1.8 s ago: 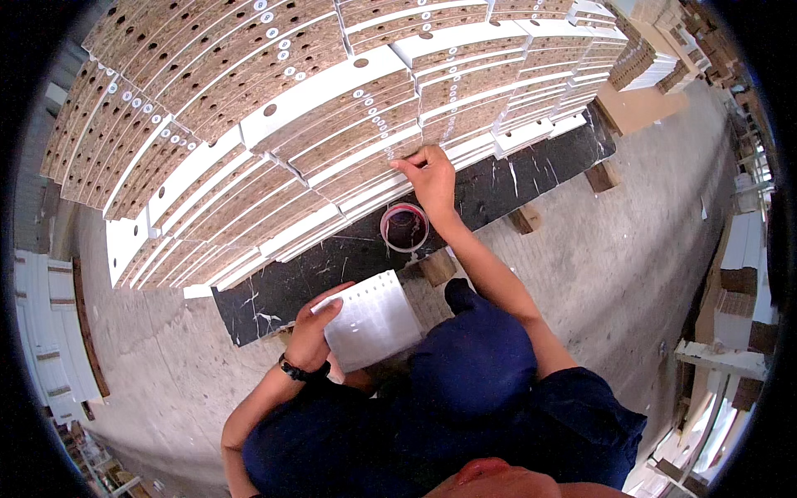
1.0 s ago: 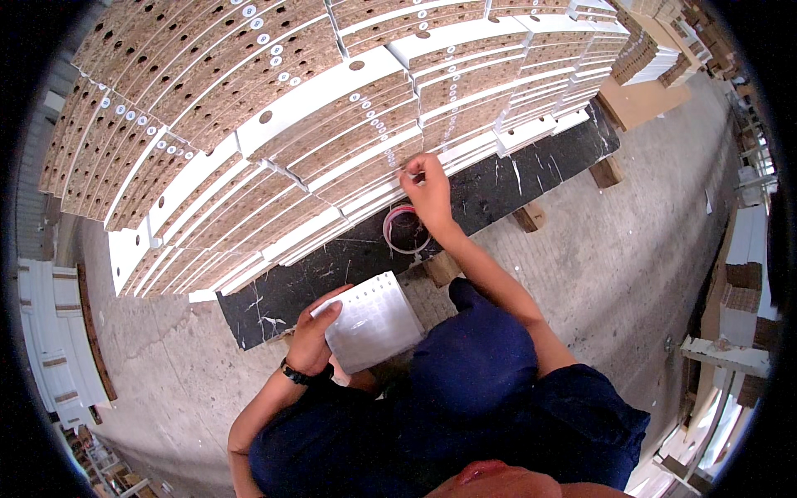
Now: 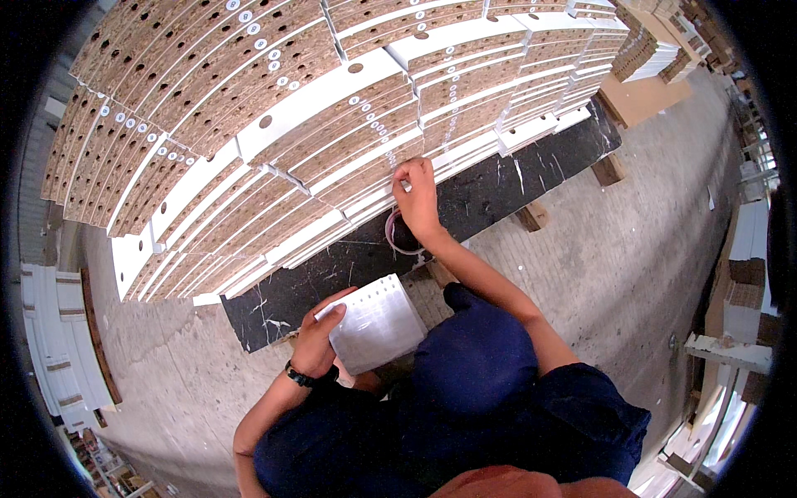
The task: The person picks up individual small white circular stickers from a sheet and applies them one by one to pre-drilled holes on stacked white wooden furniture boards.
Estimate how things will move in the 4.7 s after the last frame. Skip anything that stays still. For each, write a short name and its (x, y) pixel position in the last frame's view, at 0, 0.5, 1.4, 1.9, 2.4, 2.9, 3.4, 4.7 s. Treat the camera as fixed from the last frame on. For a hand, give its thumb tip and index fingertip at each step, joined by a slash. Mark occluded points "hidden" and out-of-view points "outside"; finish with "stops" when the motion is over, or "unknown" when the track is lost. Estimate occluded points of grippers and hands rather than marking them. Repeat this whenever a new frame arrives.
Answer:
white sheet of round stickers: (375, 324) (375, 323) (378, 318) (378, 317) (375, 311) (371, 316) hidden (367, 299)
left hand: (344, 305)/(354, 291) (346, 304)/(357, 289) (356, 298)/(366, 279) (351, 296)/(362, 280) (344, 295)/(354, 279) (339, 298)/(349, 283) unknown
right hand: (397, 182)/(401, 175) (416, 178)/(422, 173) (403, 275)/(398, 266) (396, 275)/(396, 267) (401, 216)/(404, 211) (408, 178)/(416, 177) (409, 189)/(415, 186) (401, 255)/(393, 229)

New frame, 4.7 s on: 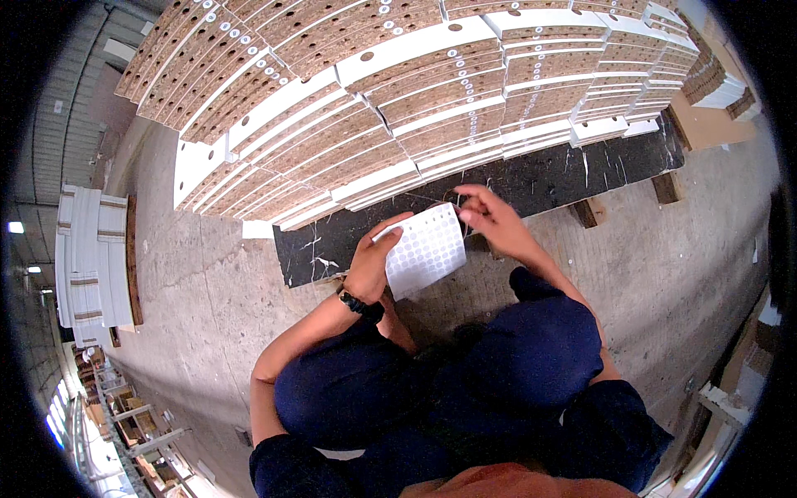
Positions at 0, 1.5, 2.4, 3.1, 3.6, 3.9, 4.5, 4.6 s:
white sheet of round stickers: (423, 249) (446, 221) (430, 206) (418, 231) (432, 247) stops
left hand: (400, 231)/(411, 219) (404, 234)/(380, 192) (408, 234)/(407, 219) (401, 228)/(398, 223) (415, 235)/(422, 229) (416, 240)/(417, 238) (416, 246)/(419, 232) (416, 246)/(419, 229)
right hand: (464, 214)/(460, 188) (460, 213)/(459, 187) (445, 231)/(438, 207) (454, 223)/(452, 211) (446, 242)/(441, 222) stops

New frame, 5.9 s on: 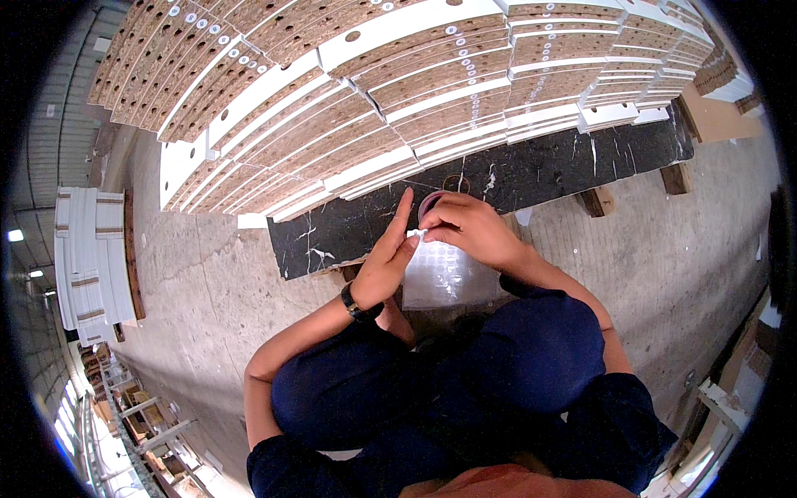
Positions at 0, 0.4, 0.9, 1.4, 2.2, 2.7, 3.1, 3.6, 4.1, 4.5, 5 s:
white sheet of round stickers: (447, 270) (448, 270) (449, 271) (449, 273) (444, 267) (440, 271) (441, 272) (438, 273) (438, 275) (442, 272) (448, 296)
left hand: (417, 238)/(406, 191) (418, 238)/(410, 193) (424, 244)/(419, 198) (418, 241)/(410, 199) (402, 251)/(401, 212) (405, 257)/(405, 214) (405, 258)/(407, 215) (399, 259)/(402, 215) (399, 260)/(405, 217) (409, 260)/(414, 217) (426, 266)/(442, 230)
right hand: (429, 239)/(430, 228) (439, 240)/(433, 227) (434, 241)/(426, 223) (433, 240)/(427, 229) (489, 158)/(487, 147) (480, 145)/(486, 145) (486, 144)/(497, 147) (484, 147)/(494, 148) (484, 155)/(486, 146) (500, 149)/(503, 143) (447, 236)/(431, 236)

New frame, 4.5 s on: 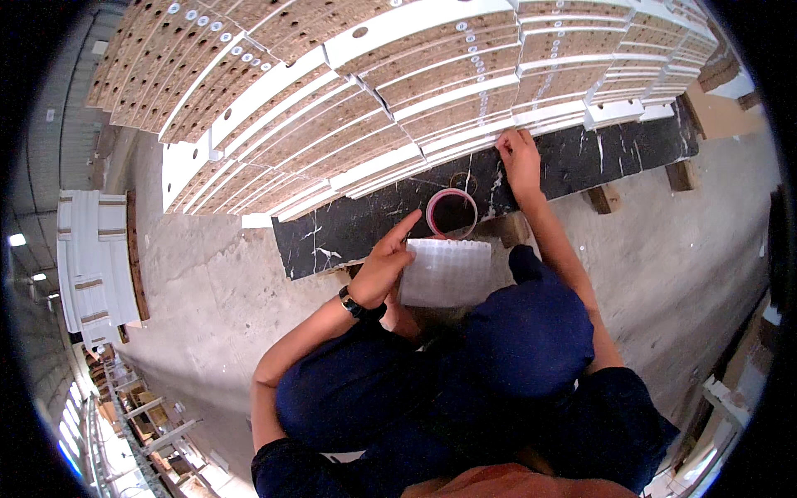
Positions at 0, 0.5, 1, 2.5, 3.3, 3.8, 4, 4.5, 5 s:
white sheet of round stickers: (446, 271) (452, 296) (470, 305) (394, 218) (384, 198) (344, 195) (356, 191) (378, 209) (387, 209)
left hand: (412, 260)/(417, 217) (430, 266)/(445, 230) (454, 271)/(474, 238) (352, 167)/(369, 106) (347, 173)/(366, 125) (303, 173)/(317, 128) (319, 180)/(336, 137) (369, 177)/(389, 153) (362, 168)/(385, 152)
right hand: (501, 146)/(504, 140) (451, 236)/(435, 237) (466, 254)/(447, 257) (352, 117)/(341, 107) (335, 68)/(336, 62) (358, 153)/(339, 122) (383, 160)/(374, 139) (385, 164)/(366, 152) (387, 173)/(375, 165)

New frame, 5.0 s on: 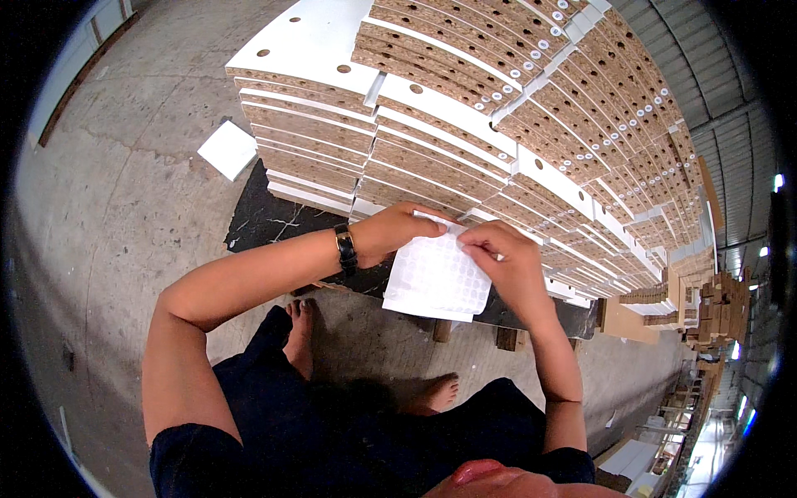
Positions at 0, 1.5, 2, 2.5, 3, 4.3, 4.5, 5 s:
white sheet of round stickers: (438, 271) (437, 271) (437, 274) (435, 271) (432, 274) (432, 308) (428, 316) (412, 307)
left hand: (446, 230)/(455, 229) (444, 236)/(452, 233) (441, 237)/(451, 233) (441, 235)/(451, 231) (439, 237)/(447, 235) (435, 278)/(451, 270) (434, 283)/(453, 276) (410, 271)/(424, 266)
right hand: (468, 251)/(467, 239) (507, 191)/(515, 190) (493, 196)/(497, 194) (483, 205)/(486, 200) (482, 203)/(483, 194) (487, 289)/(487, 282) (481, 299)/(486, 292) (489, 298)/(496, 294)

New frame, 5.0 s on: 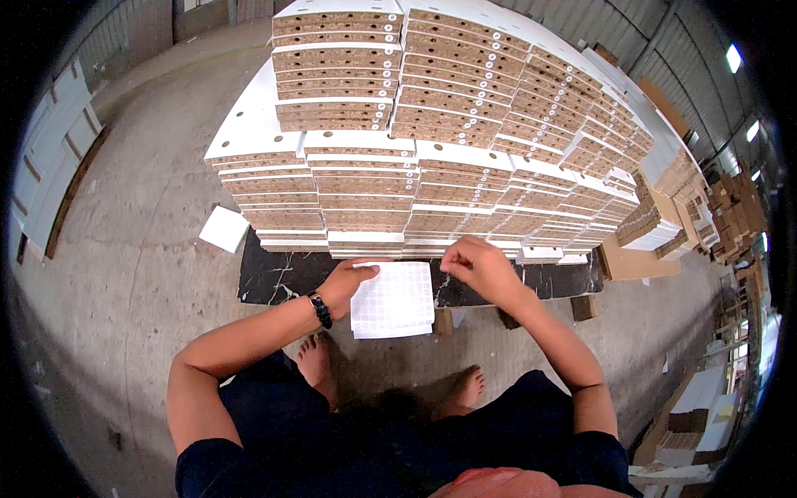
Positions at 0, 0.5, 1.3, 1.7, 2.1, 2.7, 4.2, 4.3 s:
white sheet of round stickers: (392, 299) (380, 287) (370, 275) (360, 265) (359, 239) (366, 221) (361, 243) (363, 245)
left hand: (380, 270)/(393, 264) (362, 262)/(372, 253) (350, 250)/(360, 244) (337, 240)/(346, 231) (337, 240)/(350, 228) (335, 244)/(311, 187) (342, 236)/(339, 231) (345, 237)/(342, 233)
right hand: (447, 267)/(451, 262) (408, 202)/(415, 201) (401, 210)/(411, 206) (413, 205)/(424, 205) (384, 237)/(386, 218) (375, 255)/(375, 225) (388, 245)/(389, 236) (387, 245)/(387, 237)

